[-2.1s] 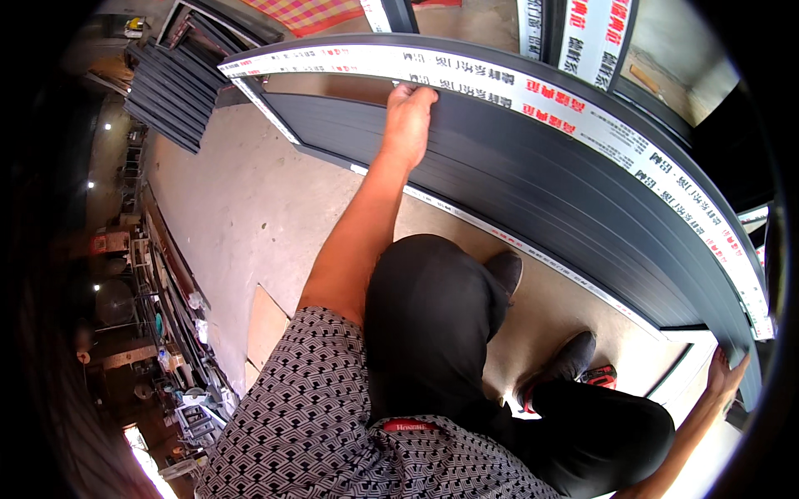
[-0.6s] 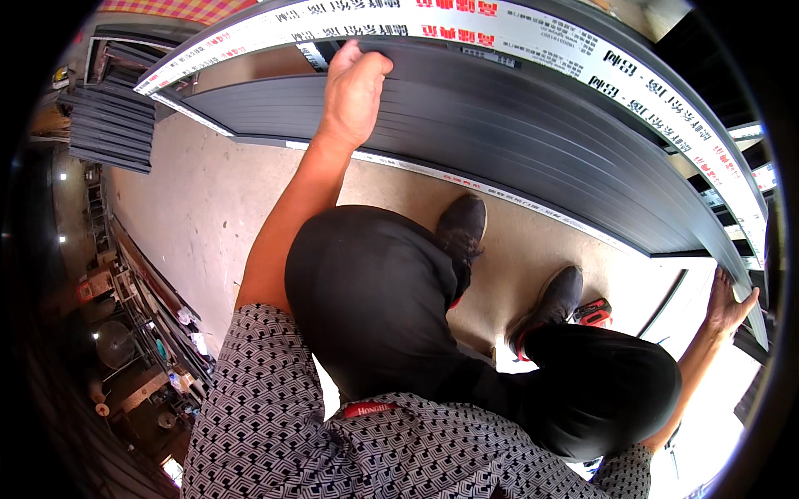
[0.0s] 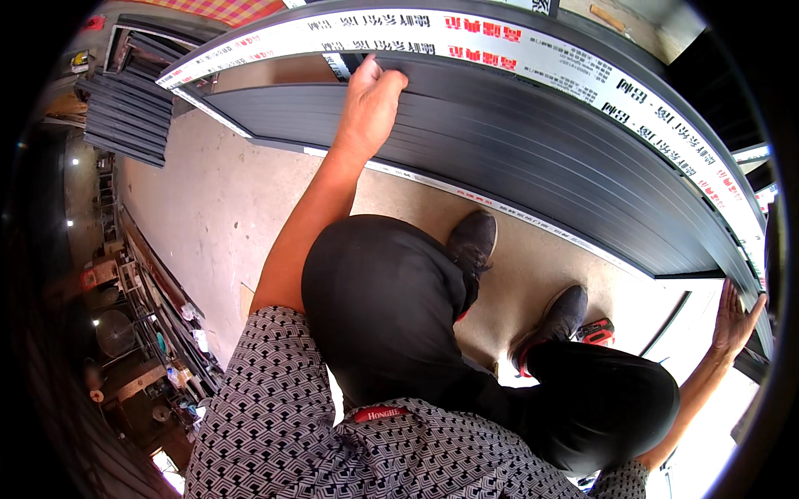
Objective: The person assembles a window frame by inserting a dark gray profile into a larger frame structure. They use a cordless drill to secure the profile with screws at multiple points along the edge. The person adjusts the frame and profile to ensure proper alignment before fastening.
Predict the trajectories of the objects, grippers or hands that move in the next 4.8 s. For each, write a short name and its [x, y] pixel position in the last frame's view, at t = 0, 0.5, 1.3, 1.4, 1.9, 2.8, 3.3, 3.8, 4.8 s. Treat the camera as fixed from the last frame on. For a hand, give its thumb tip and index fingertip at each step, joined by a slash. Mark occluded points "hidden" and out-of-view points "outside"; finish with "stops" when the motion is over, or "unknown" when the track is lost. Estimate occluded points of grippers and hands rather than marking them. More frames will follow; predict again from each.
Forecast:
long dark gray ribbed slat: [593, 137] [587, 132] [577, 128] [576, 125] [580, 122] [585, 128] [589, 126] [602, 155] [695, 417]
left hand: [399, 72]/[400, 75] [387, 72]/[396, 75] [375, 70]/[384, 76] [376, 71]/[384, 75] [390, 67]/[387, 72] [432, 78]/[414, 87] [431, 76]/[415, 88] [424, 81]/[403, 94] [220, 131]/[232, 117]
right hand: [756, 298]/[738, 284] [755, 289]/[735, 278] [752, 278]/[729, 269] [752, 275]/[729, 269] [756, 277]/[735, 269] [751, 303]/[732, 289] [745, 300]/[729, 287] [742, 310]/[726, 292] [752, 291]/[734, 265]

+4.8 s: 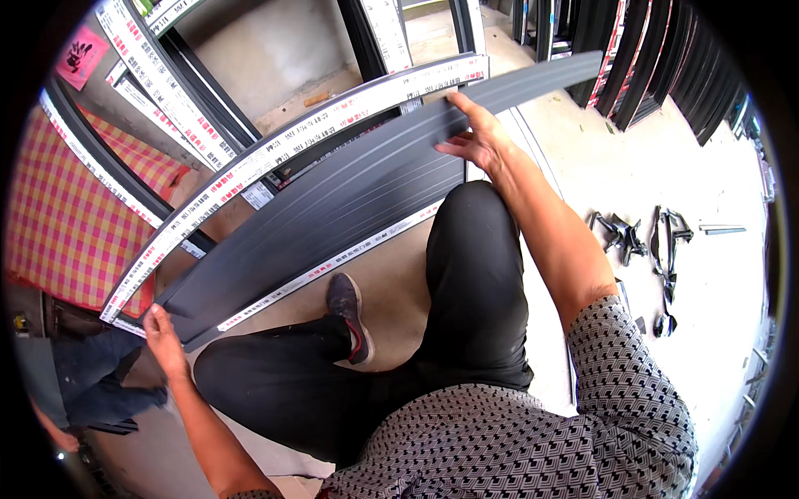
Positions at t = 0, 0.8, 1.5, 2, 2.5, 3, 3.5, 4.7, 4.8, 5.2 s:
long dark gray ribbed slat: [375, 152] [373, 222] [368, 264] [366, 271] [248, 324] stops
red and black cordless drill: [499, 256] [499, 256] [499, 256] [499, 256] [499, 256] [499, 256] [509, 256] [312, 86] [219, 160] [132, 302]
left hand: [155, 306]/[158, 305] [278, 269]/[271, 259] [280, 278]/[278, 268] [256, 282]/[252, 272] [255, 262]/[251, 252] [252, 260]/[248, 250] [243, 278]/[238, 271] [257, 265]/[206, 195] [213, 265]/[180, 216] [129, 304]/[131, 295]
right hand: [447, 92]/[453, 106] [362, 199]/[396, 211] [359, 243]/[382, 257] [363, 255]/[380, 267] [313, 231]/[322, 229] [549, 191]/[552, 185] [487, 271]/[496, 257] [288, 154]/[287, 118] [231, 216]/[219, 180] [170, 312]/[137, 302]

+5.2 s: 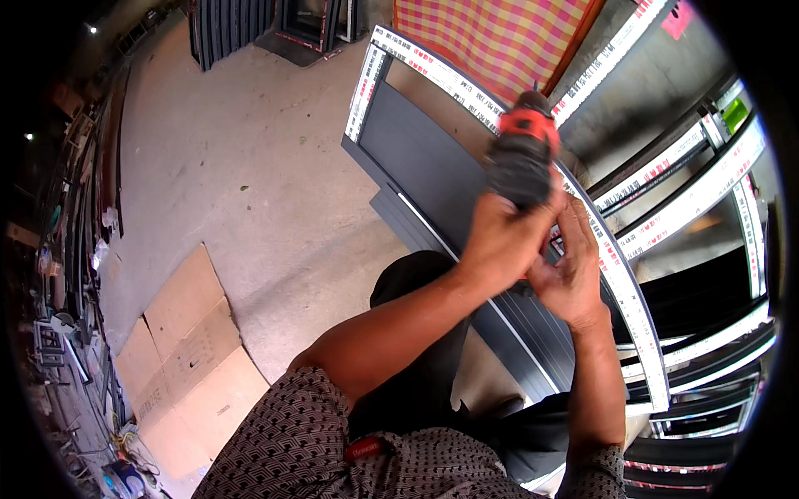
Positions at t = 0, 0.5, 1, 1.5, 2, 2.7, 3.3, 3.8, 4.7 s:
red and black cordless drill: [524, 156] [348, 151] [337, 225] [325, 198] [315, 145] [328, 105] [328, 100] stops
aluminum window frame with gray panel and printed tape: [531, 256] [513, 246] [512, 250] [489, 227] [481, 220] [472, 198] stops
left hand: [562, 191]/[553, 175] [369, 129]/[371, 132] [347, 209]/[349, 210] [336, 187]/[340, 185] [320, 130]/[328, 130] [321, 84]/[339, 89] [322, 78]/[338, 85] stops
right hand: [534, 242]/[549, 189] [547, 168]/[566, 154] [545, 179]/[570, 181] [546, 202]/[570, 197] [552, 214]/[574, 211] [526, 177]/[548, 170] stops

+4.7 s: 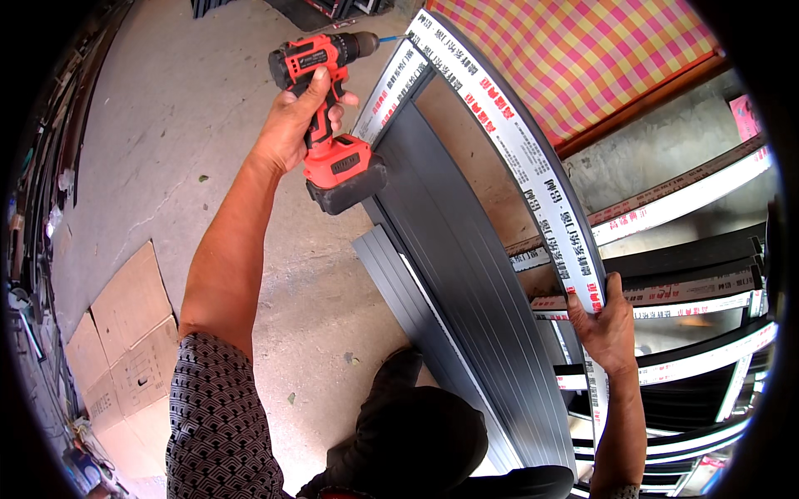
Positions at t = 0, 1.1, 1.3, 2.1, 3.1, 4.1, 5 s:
red and black cordless drill: [320, 102] [301, 64] [307, 63] [360, 52] [330, 111] [264, 367] [333, 407]
aluminum window frame with gray panel and printed tape: [482, 274] [481, 272] [481, 273] [485, 272] [487, 278] [477, 293] [487, 282]
left hand: [324, 69]/[343, 80] [334, 70]/[327, 70] [332, 69]/[325, 70] [327, 68]/[322, 71] [310, 102]/[307, 102] [263, 368]/[256, 352] [353, 131]/[337, 138]
right hand: [572, 295]/[598, 294] [573, 300]/[597, 294] [573, 300]/[598, 294] [572, 303]/[598, 296] [570, 300]/[598, 295] [587, 289]/[611, 275] [568, 304]/[597, 297]

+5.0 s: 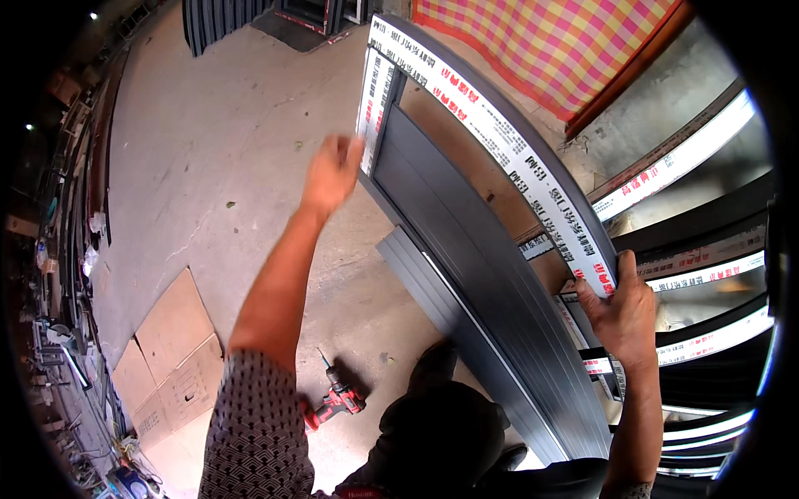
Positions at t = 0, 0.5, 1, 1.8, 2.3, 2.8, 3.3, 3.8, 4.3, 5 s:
aluminum window frame with gray panel and printed tape: [499, 268] [512, 271] [514, 274] [519, 304] [516, 288] [513, 267] [515, 267] [519, 269] [518, 294] [519, 296]
left hand: [356, 142]/[345, 150] [371, 33]/[369, 45] [364, 36]/[369, 51] [381, 319]/[374, 329] [378, 343]/[366, 338] [421, 99]/[368, 89] [422, 82]/[386, 65] [415, 81]/[379, 63] [417, 84]/[382, 45] [303, 402]/[294, 383]
right hand: [584, 282]/[614, 271] [587, 283]/[617, 275] [585, 287]/[614, 275] [593, 263]/[615, 249] [592, 270]/[619, 234] [588, 291]/[622, 222] [616, 348]/[651, 296] [625, 361]/[653, 307] [625, 354]/[651, 305] [626, 339]/[650, 294]

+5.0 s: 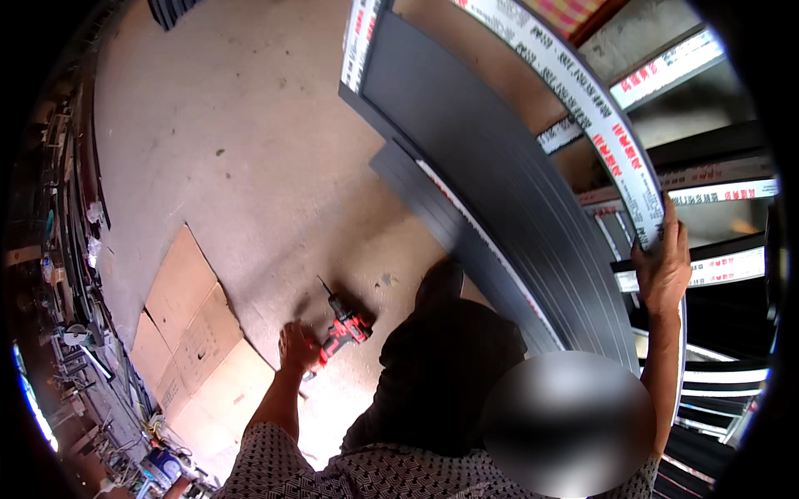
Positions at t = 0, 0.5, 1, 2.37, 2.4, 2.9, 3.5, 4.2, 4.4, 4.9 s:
red and black cordless drill: [340, 337] [339, 330] [336, 321] [420, 80] [426, 74] [434, 69] [456, 75] [469, 72] [437, 104] [335, 242]
left hand: [311, 340]/[301, 321] [329, 352]/[322, 333] [336, 349]/[324, 345] [450, 71]/[440, 81] [456, 65]/[447, 76] [468, 54]/[469, 68] [486, 62]/[484, 76] [499, 56]/[501, 75] [461, 103]/[458, 116] [361, 281]/[343, 286]
right hand: [646, 249]/[668, 196] [642, 245]/[666, 200] [565, 251]/[595, 213] [552, 231]/[578, 194] [552, 231]/[578, 194] [550, 232]/[577, 195] [555, 231]/[580, 196] [555, 230]/[580, 195] [555, 230]/[579, 195] [569, 243]/[598, 214]

